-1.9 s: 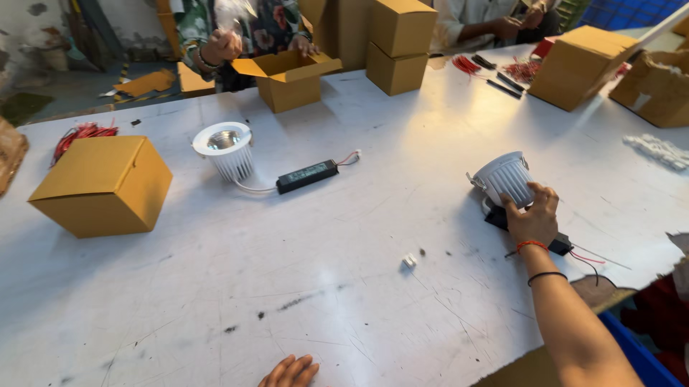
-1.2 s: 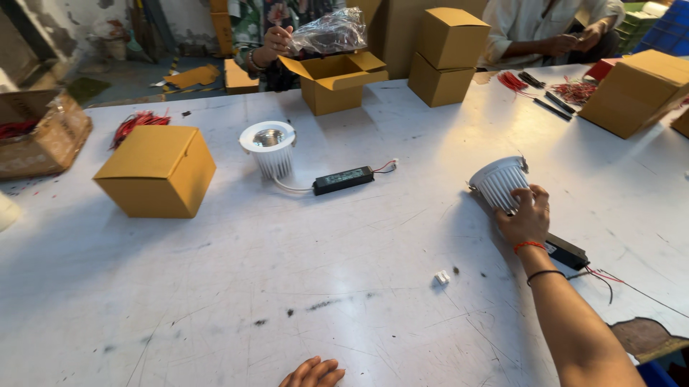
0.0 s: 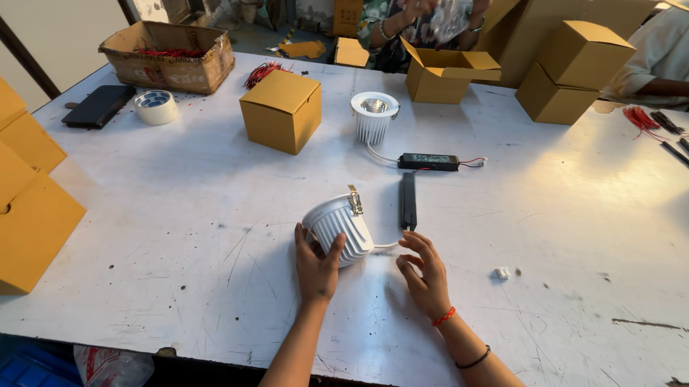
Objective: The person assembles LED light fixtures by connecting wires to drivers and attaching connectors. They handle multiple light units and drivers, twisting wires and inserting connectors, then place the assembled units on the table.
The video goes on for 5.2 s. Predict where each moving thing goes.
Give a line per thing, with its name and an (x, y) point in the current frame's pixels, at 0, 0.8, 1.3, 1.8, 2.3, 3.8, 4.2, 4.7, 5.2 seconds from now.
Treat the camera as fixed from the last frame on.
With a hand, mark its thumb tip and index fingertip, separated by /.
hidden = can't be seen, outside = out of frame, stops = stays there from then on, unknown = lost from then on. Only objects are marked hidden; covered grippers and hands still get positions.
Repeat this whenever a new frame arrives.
white LED downlight: (339, 229) (338, 248) (365, 267) (368, 267) (367, 260) (366, 261) (367, 261) (366, 259) (267, 251)
black LED driver with wires: (408, 201) (402, 202) (404, 204) (410, 205) (412, 208) (414, 209) (414, 210) (411, 204) (397, 236)
left hand: (345, 235)/(299, 224) (348, 263)/(307, 213) (371, 288)/(339, 222) (363, 272)/(344, 223) (364, 278)/(342, 222) (361, 267)/(341, 219) (362, 267)/(341, 220) (370, 289)/(343, 233) (294, 285)/(279, 255)
right hand: (398, 259)/(401, 233) (377, 253)/(377, 247) (381, 266)/(382, 254) (384, 256)/(393, 243) (390, 256)/(393, 245) (386, 259)/(388, 238) (388, 261)/(387, 239) (400, 241)/(399, 232) (361, 303)/(363, 287)

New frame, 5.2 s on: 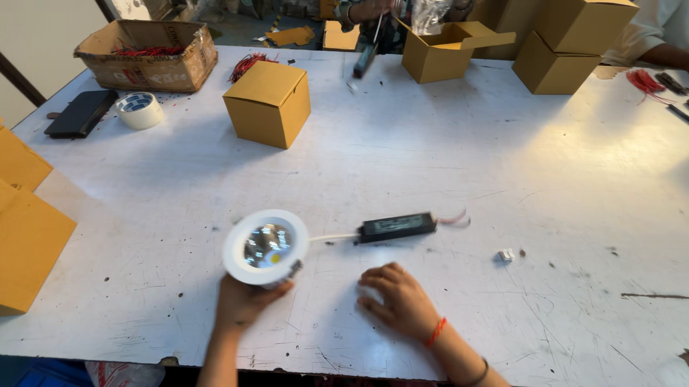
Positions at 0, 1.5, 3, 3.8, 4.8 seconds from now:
white LED downlight: (266, 248) (224, 233) stops
black LED driver with wires: (397, 227) (324, 243) (337, 236) (338, 230) (337, 240)
left hand: (293, 285)/(275, 254) (397, 265)/(388, 264) (408, 255)/(402, 261) (405, 262)/(401, 250) (400, 286)/(396, 283)
right hand: (364, 300)/(365, 283) (413, 274)/(414, 267) (423, 254)/(423, 254) (408, 293)/(410, 289) (415, 287)/(424, 286)

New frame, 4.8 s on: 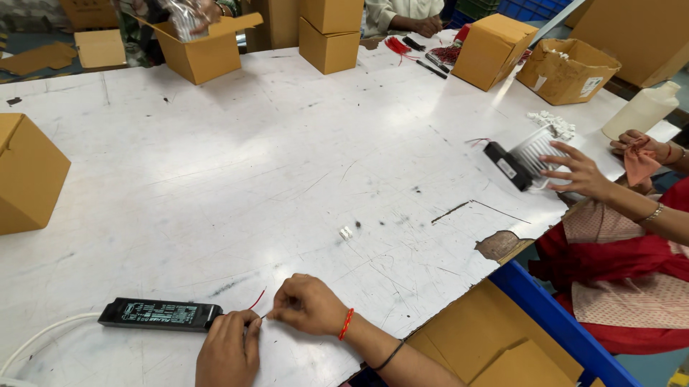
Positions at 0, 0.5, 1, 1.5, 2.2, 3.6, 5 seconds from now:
white LED downlight: outside outside (24, 377) (161, 348) (116, 358) (114, 336) (106, 354)
black LED driver with wires: (159, 315) (149, 329) (152, 331) (202, 320) (209, 312) stops
left hand: (259, 322)/(253, 322) outside (87, 377)/outside (173, 380)/(46, 380) (154, 384)/(7, 376) (138, 349)/(20, 332) (156, 370)/(2, 357)
right hand: (270, 319)/(281, 311) (269, 311)/(279, 304) (264, 314)/(274, 306) (273, 308)/(280, 302) (274, 312)/(283, 307) (269, 317)/(278, 312) (289, 295)/(307, 256)

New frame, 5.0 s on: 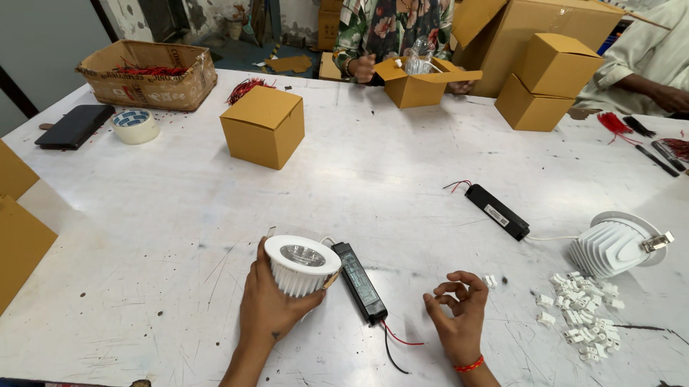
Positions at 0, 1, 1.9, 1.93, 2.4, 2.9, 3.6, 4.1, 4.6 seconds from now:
white LED downlight: (301, 266) (223, 245) stops
black LED driver with wires: (360, 283) (360, 283) (326, 269) (326, 269) (334, 274) (336, 269) (338, 269) (345, 279) (342, 265)
small white wire connector: (490, 282) (490, 282) (426, 278) (426, 277) (417, 287) (413, 297) (412, 298) (413, 294) (412, 291)
left hand: (323, 294)/(260, 236) (372, 320)/(373, 299) (367, 339)/(379, 316) (368, 339)/(377, 320) (399, 302)/(397, 310) (399, 305)/(395, 309) (403, 307)/(400, 307) (397, 365)/(390, 359) (402, 312)/(402, 308)
right hand: (425, 299)/(454, 275) (501, 298)/(511, 289) (426, 288)/(429, 279) (427, 287)/(428, 278) (423, 288)/(415, 282) (418, 297)/(427, 289) (412, 299)/(430, 292) (414, 290)/(417, 291) (415, 299)/(406, 287)

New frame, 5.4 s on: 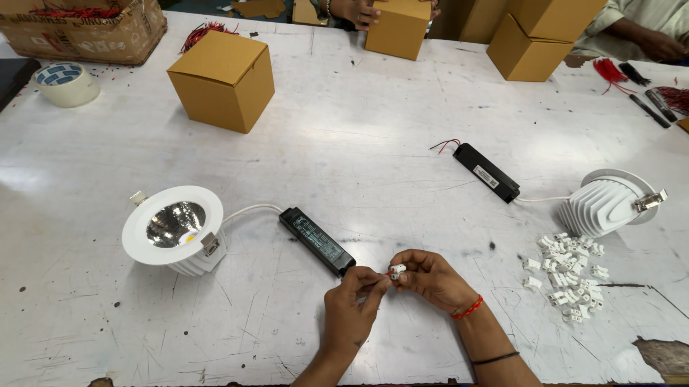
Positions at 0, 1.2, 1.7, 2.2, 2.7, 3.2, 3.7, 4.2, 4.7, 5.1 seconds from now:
white LED downlight: (178, 230) (178, 230) (208, 238) (349, 275) (346, 140) (372, 79) (390, 64) (385, 78) stops
black LED driver with wires: (318, 242) (316, 248) (316, 248) (355, 220) (384, 198) (398, 147) (406, 121) (395, 124) stops
small white wire connector: (397, 271) (401, 264) (403, 257) (410, 247) (416, 237) (399, 187) (458, 146) stops
white LED downlight: (608, 203) (608, 203) (608, 203) (608, 203) (608, 203) (608, 203) (608, 203) (608, 203) (602, 199) (520, 171)
black LED driver with wires: (486, 172) (486, 172) (486, 172) (486, 172) (486, 172) (486, 172) (486, 172) (486, 172) (486, 172) (470, 163)
left hand: (385, 282)/(376, 277) (342, 304)/(301, 289) (252, 254)/(176, 226) (369, 286)/(288, 217) (377, 156)/(323, 132) (393, 97)/(343, 80) (402, 86)/(362, 65) (388, 194)/(381, 179) (333, 275)/(324, 251) (337, 276)/(326, 252)
right hand: (400, 276)/(392, 267) (402, 274)/(399, 262) (410, 268)/(403, 255) (411, 268)/(401, 248) (424, 238)/(427, 235) (380, 221)/(391, 196) (383, 215)/(386, 213) (384, 220)/(386, 214) (591, 188)/(663, 203) (486, 185)/(544, 152)

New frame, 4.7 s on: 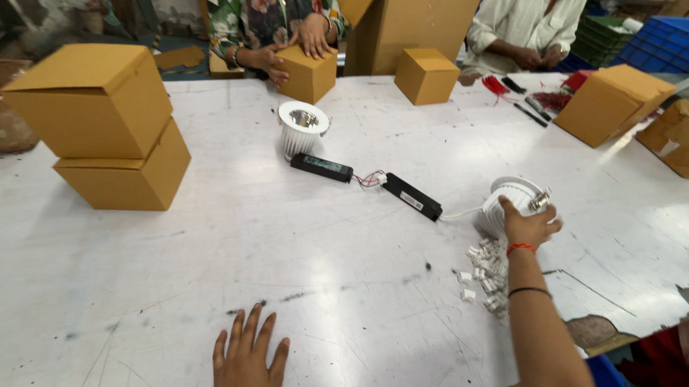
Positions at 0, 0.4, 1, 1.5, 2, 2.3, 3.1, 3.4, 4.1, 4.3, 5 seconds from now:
white LED downlight: (511, 206) (439, 195) (310, 297) (268, 338) (281, 345) (279, 363) (289, 373) (289, 369) (89, 374) (55, 367) (55, 367)
black LED driver with wires: (412, 197) (396, 195) (288, 270) (217, 331) (217, 331) (217, 331) (217, 331) (217, 331) (213, 294) (215, 291) (207, 302)
left hand: (280, 343)/(268, 317) (283, 345)/(269, 320) (298, 369)/(262, 314) (284, 385)/(227, 319) outside/(238, 334) outside/(244, 334) outside/(253, 331) (293, 386)/(256, 332) outside/(60, 386) outside (291, 306)/(285, 304)
right hand: (500, 200)/(555, 203) (413, 214)/(455, 176) (292, 333)/(345, 275) outside/(307, 332) outside/(294, 350) outside/(309, 360) outside/(286, 375) (361, 350)/(342, 309) (439, 295)/(450, 277) (464, 280)/(467, 269) (449, 273)/(447, 260)

